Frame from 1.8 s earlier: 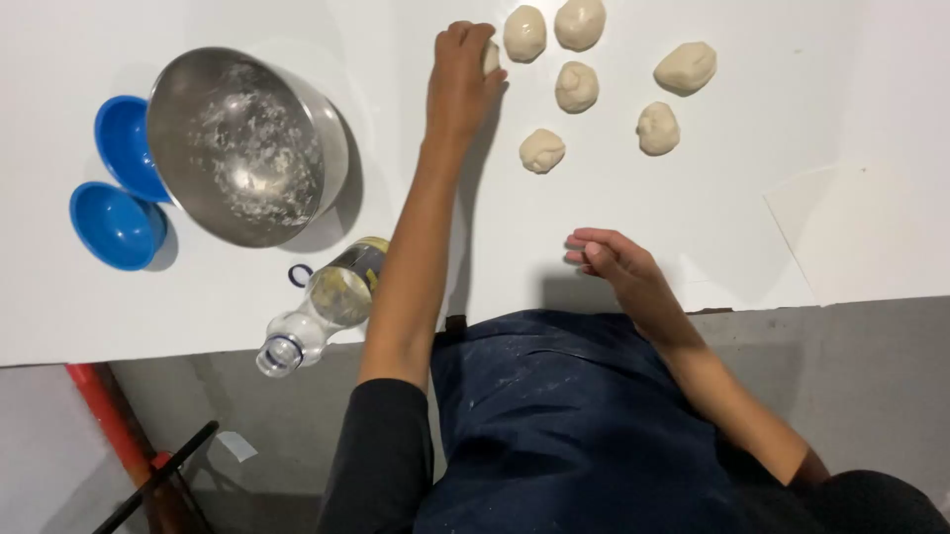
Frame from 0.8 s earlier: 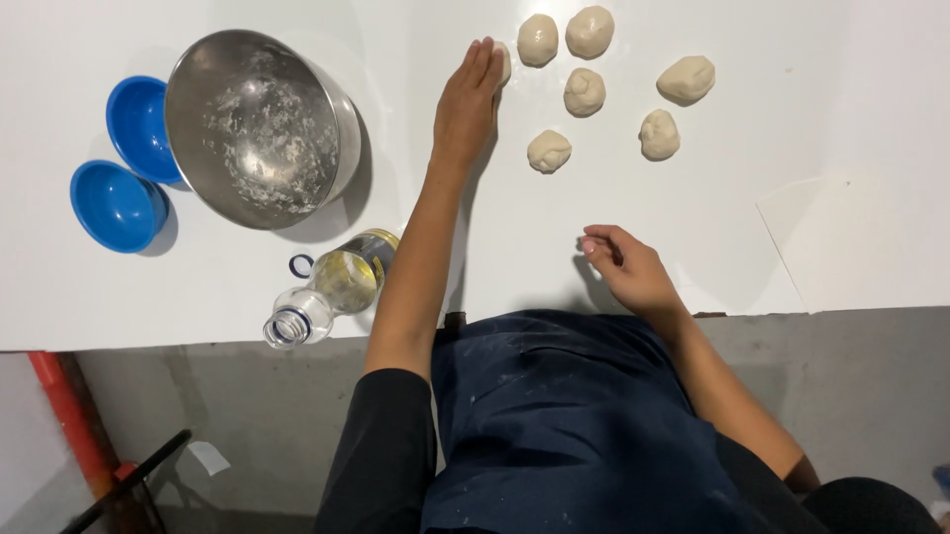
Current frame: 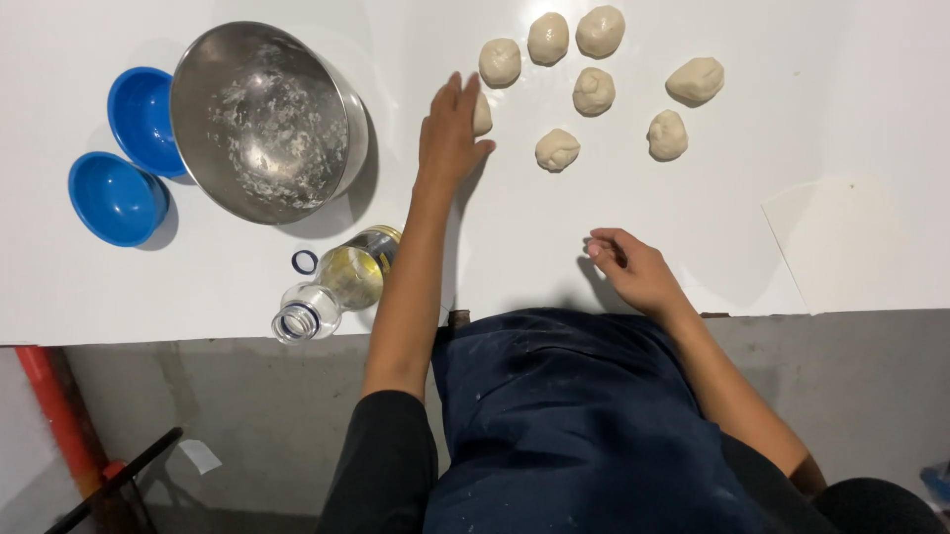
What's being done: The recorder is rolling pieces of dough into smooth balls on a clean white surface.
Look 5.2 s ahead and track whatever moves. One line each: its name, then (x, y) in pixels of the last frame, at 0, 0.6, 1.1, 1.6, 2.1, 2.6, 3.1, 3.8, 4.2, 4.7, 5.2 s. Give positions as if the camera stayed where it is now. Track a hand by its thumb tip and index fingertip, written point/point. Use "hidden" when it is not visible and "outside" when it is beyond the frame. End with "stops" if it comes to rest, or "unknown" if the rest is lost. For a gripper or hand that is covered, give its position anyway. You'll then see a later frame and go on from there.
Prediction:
pale dough ball: (475, 116) (480, 109) (484, 124) (545, 175) (552, 223) hidden hidden (496, 211) (534, 204) (536, 200) (538, 196)
left hand: (490, 146)/(473, 76) (487, 115)/(483, 70) (485, 133)/(490, 81) (557, 161)/(553, 152) (508, 177)/(517, 167) (443, 243)/(469, 246) (485, 257)/(503, 264) (465, 249)/(479, 242) (475, 249)/(487, 246) (476, 250)/(491, 247) (479, 229)/(495, 226)
right hand: (591, 249)/(592, 237) (560, 234)/(560, 222) (611, 252)/(612, 239) (601, 232)/(601, 208) (569, 215)/(568, 191) (507, 206)/(498, 162) (500, 200)/(484, 154) (524, 231)/(517, 189) (518, 237)/(529, 172) (508, 233)/(507, 189) (532, 224)/(519, 183)

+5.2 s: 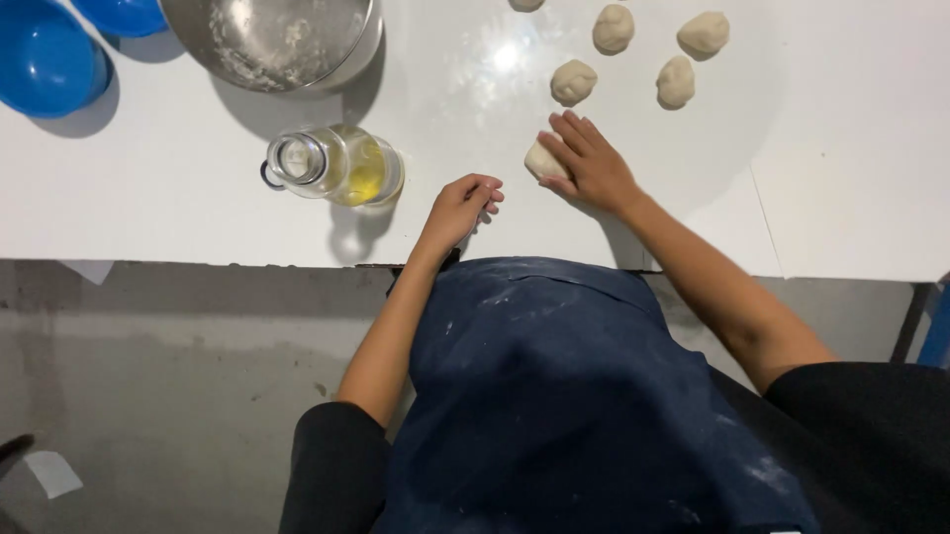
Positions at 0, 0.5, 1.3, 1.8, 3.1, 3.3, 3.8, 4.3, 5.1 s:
right hand: (536, 189)/(532, 145) (520, 207)/(527, 147) (530, 217)/(515, 175) (527, 194)/(523, 160) (500, 202)/(489, 163) (530, 198)/(519, 160) (507, 176)/(499, 138) (529, 209)/(508, 179) (528, 180)/(523, 136)

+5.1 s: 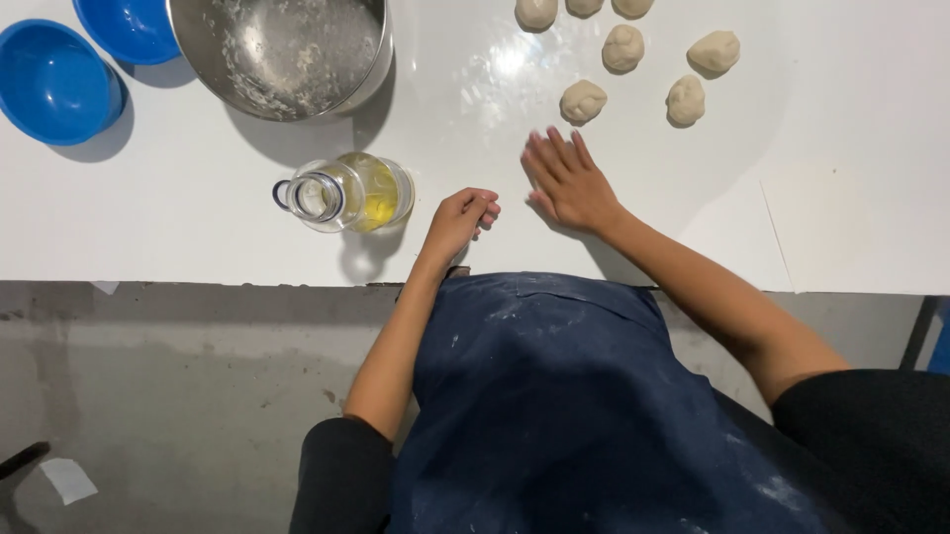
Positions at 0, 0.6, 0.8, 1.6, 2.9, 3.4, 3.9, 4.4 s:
left hand: (484, 196)/(497, 198) (487, 197)/(500, 199) (489, 200)/(502, 201) (480, 191)/(494, 193) (484, 188)/(497, 190) (480, 188)/(495, 190) (480, 191)/(495, 194) (462, 180)/(484, 192)
right hand: (531, 192)/(526, 148) (521, 209)/(505, 172) (506, 175)/(495, 133) (514, 205)/(497, 166) (497, 190)/(475, 151) (510, 171)/(498, 129) (485, 202)/(464, 162) (503, 164)/(497, 119)

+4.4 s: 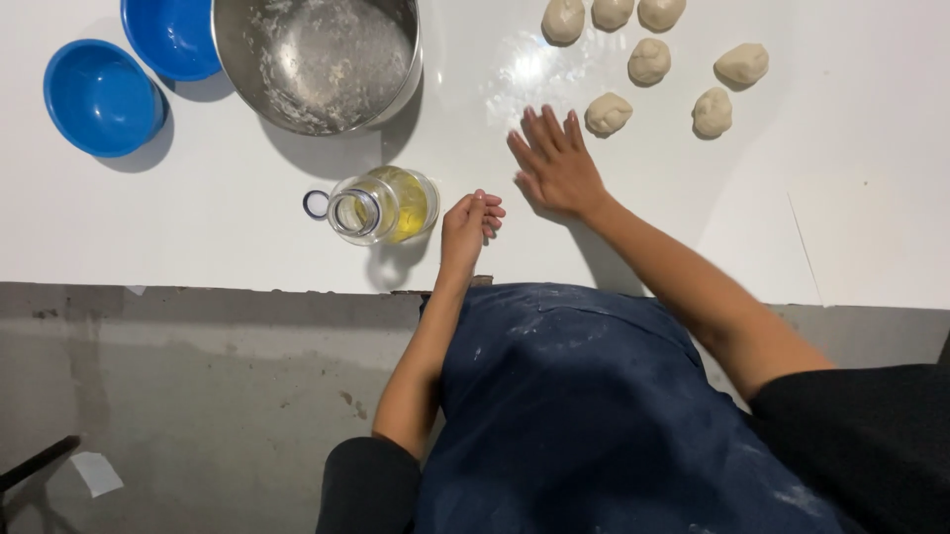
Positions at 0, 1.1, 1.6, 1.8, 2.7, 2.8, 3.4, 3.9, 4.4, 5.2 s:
pale dough ball: hidden (534, 176) (543, 182) (541, 180) (551, 183) (556, 184) (557, 181) stops
left hand: (479, 189)/(499, 200) (521, 214)/(503, 173) (544, 207)/(538, 158) (543, 198)/(537, 166) (549, 180)/(544, 165) (554, 196)/(545, 172) (550, 189)/(547, 158) (548, 203)/(545, 157) (555, 202)/(550, 159) (540, 182)/(542, 167)
right hand: (519, 173)/(513, 130) (608, 222)/(601, 187) (553, 206)/(551, 168) (553, 200)/(552, 169) (558, 174)/(560, 167) (568, 167)/(569, 179) (566, 208)/(572, 164) (564, 212)/(574, 161) (569, 195)/(568, 157) (585, 178)/(579, 153)

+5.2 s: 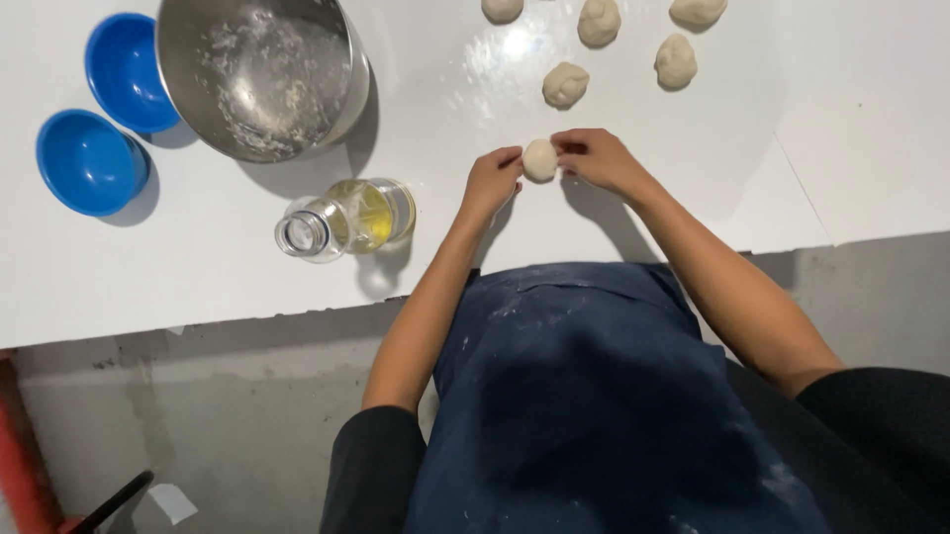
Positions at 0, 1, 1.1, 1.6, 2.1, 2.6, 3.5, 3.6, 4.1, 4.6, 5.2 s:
pale dough ball: (539, 160) (542, 167) (542, 169) (537, 167) (538, 174) (540, 175) (553, 174) (562, 171) (590, 219) (610, 273) (592, 228)
left hand: (519, 170)/(521, 154) (549, 194)/(536, 148) (544, 195)/(535, 147) (519, 146)/(524, 152) (539, 157)/(538, 156) (546, 168)/(539, 159) (553, 199)/(550, 155) (555, 203)/(552, 149) (581, 263)/(579, 181) (577, 290)/(588, 239) (585, 270)/(585, 189)
right hand: (563, 159)/(555, 133) (554, 185)/(553, 152) (552, 187)/(550, 151) (566, 157)/(547, 138) (547, 204)/(547, 171) (558, 188)/(558, 169) (577, 163)/(562, 164) (588, 160)/(567, 163) (622, 231)/(608, 206) (651, 275)/(628, 248) (664, 198)/(600, 208)

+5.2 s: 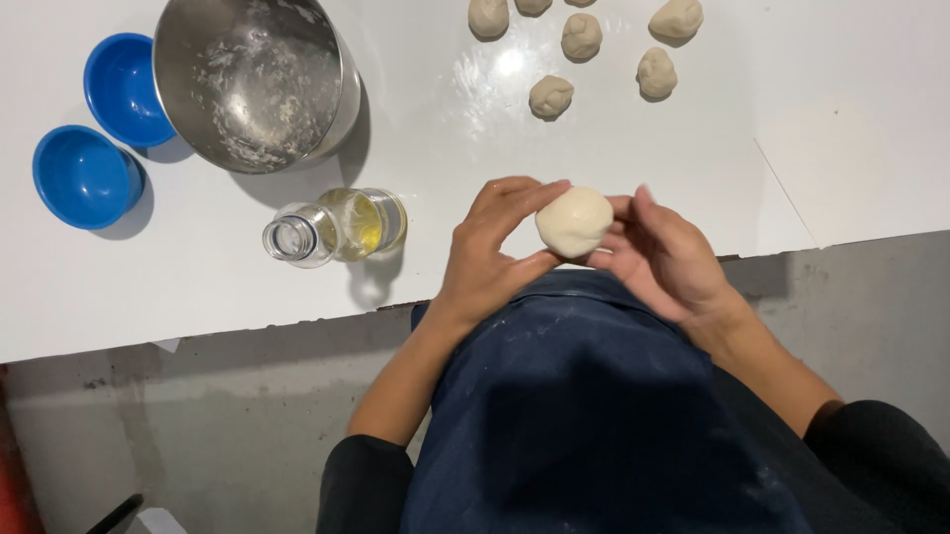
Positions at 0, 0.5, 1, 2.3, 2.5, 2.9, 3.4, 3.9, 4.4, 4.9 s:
pale dough ball: (574, 221) (593, 219) hidden (580, 211) (579, 217) (580, 207) (545, 189) (536, 202) (529, 201) (533, 190)
left hand: (571, 262)/(564, 183) (605, 256)/(604, 205) (561, 171)/(663, 143) (595, 251)/(595, 185) (589, 248)/(592, 185) (573, 249)/(565, 189) (549, 229)/(521, 162) (554, 234)/(526, 157) (542, 233)/(531, 171) (545, 222)/(532, 161)
right hand: (642, 189)/(582, 202) (594, 172)/(581, 186) (605, 167)/(551, 159) (600, 161)/(532, 167) (594, 177)/(541, 183) (597, 173)/(533, 163) (590, 165)/(532, 164) (570, 175)/(534, 172) (557, 185)/(533, 191) (569, 164)/(531, 185)

